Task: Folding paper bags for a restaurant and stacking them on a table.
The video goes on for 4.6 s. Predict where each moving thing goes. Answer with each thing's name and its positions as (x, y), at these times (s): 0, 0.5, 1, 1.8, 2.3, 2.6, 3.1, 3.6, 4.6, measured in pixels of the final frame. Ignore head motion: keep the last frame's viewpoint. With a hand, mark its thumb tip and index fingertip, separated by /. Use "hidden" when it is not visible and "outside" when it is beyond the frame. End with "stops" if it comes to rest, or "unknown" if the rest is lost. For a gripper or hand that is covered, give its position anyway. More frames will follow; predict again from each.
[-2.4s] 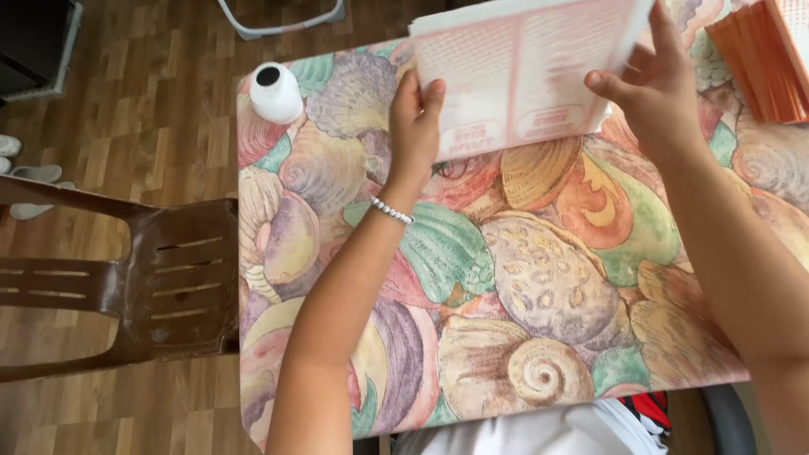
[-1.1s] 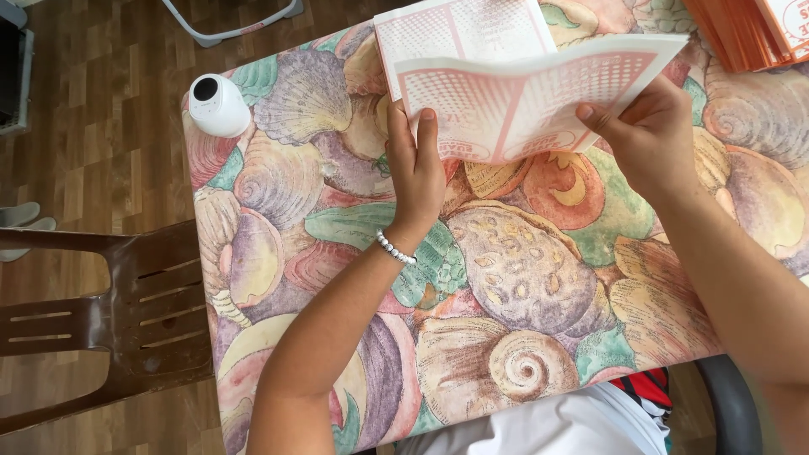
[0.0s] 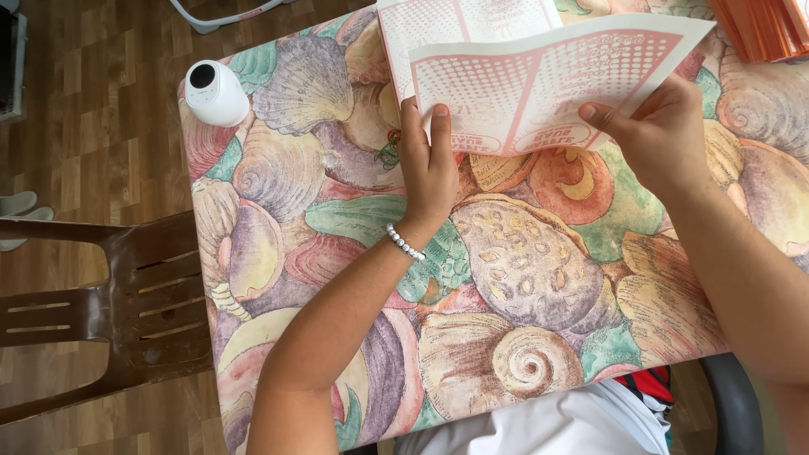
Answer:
white and orange Waffle Haus paper bag sheets: (531, 91) (531, 89) (515, 112) (549, 262) (550, 251) stops
left hand: (437, 109)/(441, 104) (437, 111)/(440, 113) (438, 116)/(441, 117) (452, 195)/(454, 185) (461, 198)/(460, 202) (458, 196)/(459, 204) (464, 200)/(462, 210) (445, 205)/(446, 235) (472, 221)/(488, 194)
right hand: (582, 107)/(596, 108) (584, 109)/(601, 94) (478, 57)/(514, 21) (507, 190)/(508, 193) (502, 193)/(501, 189) (517, 187)/(518, 192) (533, 198)/(508, 192) (531, 205)/(509, 197) (528, 206)/(500, 201)

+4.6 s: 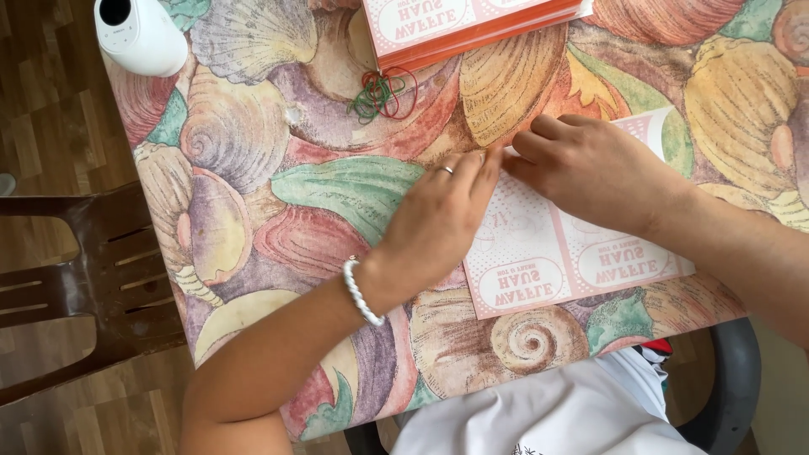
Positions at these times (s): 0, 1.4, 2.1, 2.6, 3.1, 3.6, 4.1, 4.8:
left hand: (472, 184)/(492, 150) (502, 177)/(528, 142) (524, 167)/(543, 139) (524, 171)/(557, 136) (529, 173)/(558, 138) (476, 186)/(501, 155) (465, 195)/(484, 158) (474, 192)/(487, 159)
right hand: (539, 162)/(505, 156) (584, 145)/(544, 144) (617, 138)/(581, 134) (637, 136)/(588, 127) (615, 149)/(601, 145) (597, 148)/(584, 149) (638, 138)/(640, 141) (653, 135)/(652, 138)

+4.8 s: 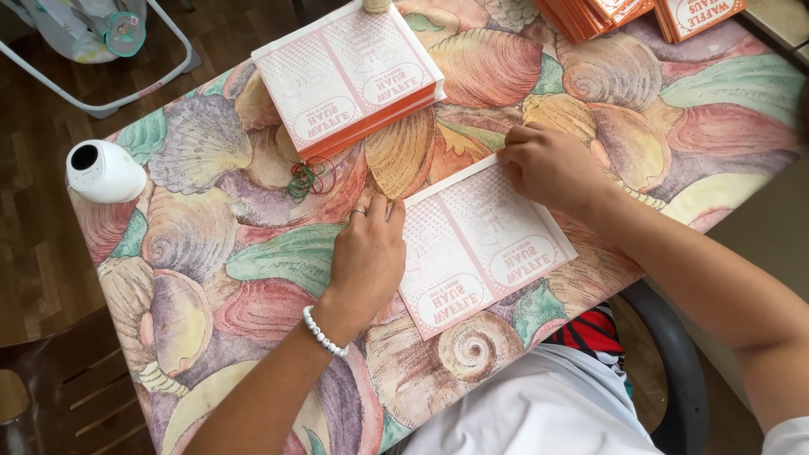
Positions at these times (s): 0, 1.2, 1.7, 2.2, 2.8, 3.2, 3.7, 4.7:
white and orange Waffle Haus paper bag sheets: (465, 243) (468, 250) (483, 207) (518, 115) (489, 81) (493, 82) (486, 94) (474, 87)
left hand: (394, 236)/(396, 209) (448, 210)/(428, 190) (449, 177)/(446, 177) (445, 116)/(452, 135) (437, 110)/(436, 132) (451, 98)/(446, 113) (440, 107)/(427, 142) (427, 108)/(402, 156)

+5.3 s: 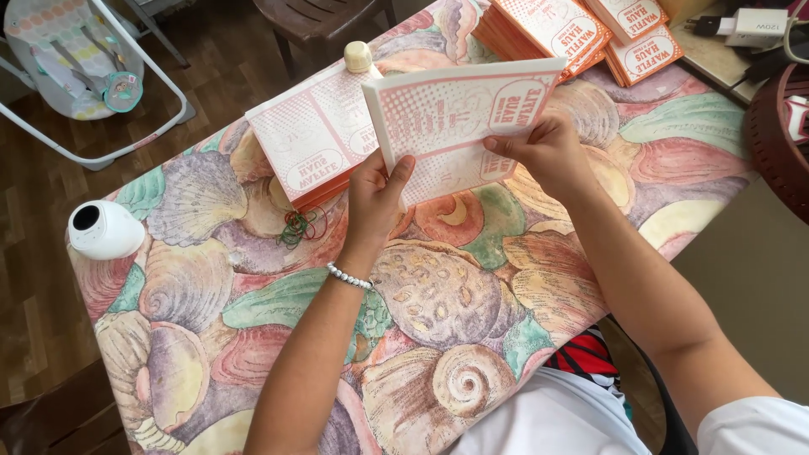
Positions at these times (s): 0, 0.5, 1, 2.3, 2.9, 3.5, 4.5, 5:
white and orange Waffle Haus paper bag sheets: (458, 136) (459, 142) (458, 138) (467, 270) (449, 282) stops
left hand: (405, 160)/(407, 166) (427, 169)/(420, 156) (415, 163)/(417, 168) (367, 239)/(368, 236) (393, 261)/(371, 231) (396, 262)/(368, 225) (396, 260)/(374, 229) (396, 257)/(386, 215)
right hand: (479, 145)/(483, 125) (476, 152)/(479, 132) (469, 158)/(476, 132) (387, 197)/(381, 194) (382, 223)/(379, 219) (388, 229)/(390, 231) (405, 232)/(407, 233) (409, 234)/(407, 239)

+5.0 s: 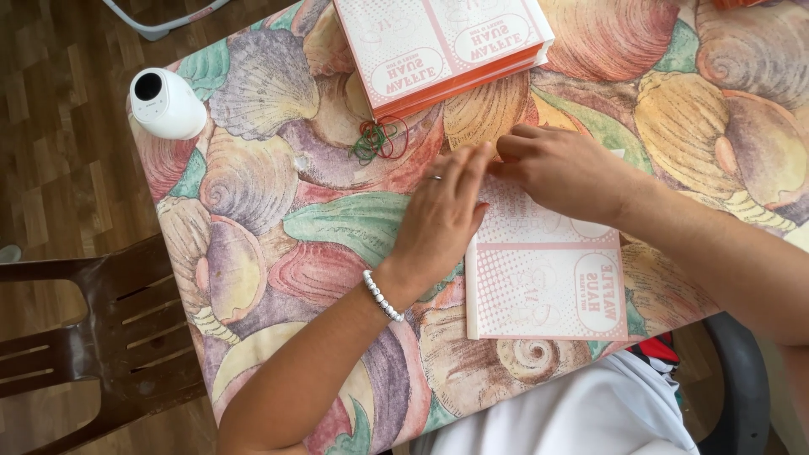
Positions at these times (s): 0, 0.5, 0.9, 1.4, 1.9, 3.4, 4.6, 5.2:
white and orange Waffle Haus paper bag sheets: (545, 248) (547, 247) (550, 247) (552, 247) (552, 245) (550, 209) (571, 162) (504, 145)
left hand: (485, 200)/(490, 147) (490, 207)/(499, 160) (493, 203)/(508, 156) (497, 197)/(524, 151) (506, 198)/(529, 159) (490, 156)/(492, 150) (470, 133)/(478, 118) (456, 100)/(454, 70)
right hand: (507, 176)/(502, 181) (575, 173)/(533, 164) (573, 173)/(535, 166) (601, 178)/(590, 179) (605, 183)/(600, 179) (669, 80)/(558, 64) (629, 117)/(623, 116) (656, 164)/(629, 40)

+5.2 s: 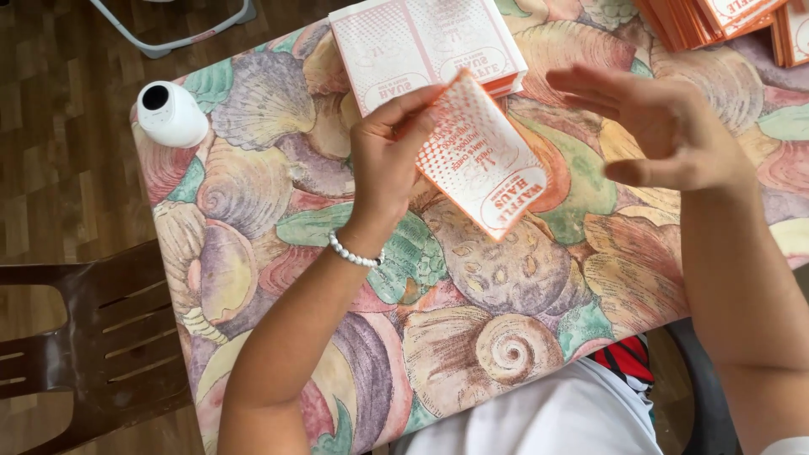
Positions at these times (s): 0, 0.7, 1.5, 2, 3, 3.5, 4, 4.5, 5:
white and orange Waffle Haus paper bag sheets: (480, 154) (535, 157) (526, 163) (489, 181) (492, 165) (499, 173) (496, 174) (529, 182) (527, 166)
left hand: (438, 114)/(437, 88) (484, 151)/(483, 125) (481, 152)/(481, 140) (466, 147)/(472, 143) (453, 125)/(444, 127) (459, 138)/(453, 136) (443, 129)/(435, 127) (464, 154)/(461, 156) (454, 164)/(447, 151)
right hand: (607, 171)/(580, 68) (538, 148)/(553, 106) (527, 156)/(551, 141) (509, 212)/(511, 168) (546, 131)/(552, 118) (567, 122)/(575, 126) (572, 133)/(576, 121) (533, 113)/(567, 56) (489, 184)/(495, 192)

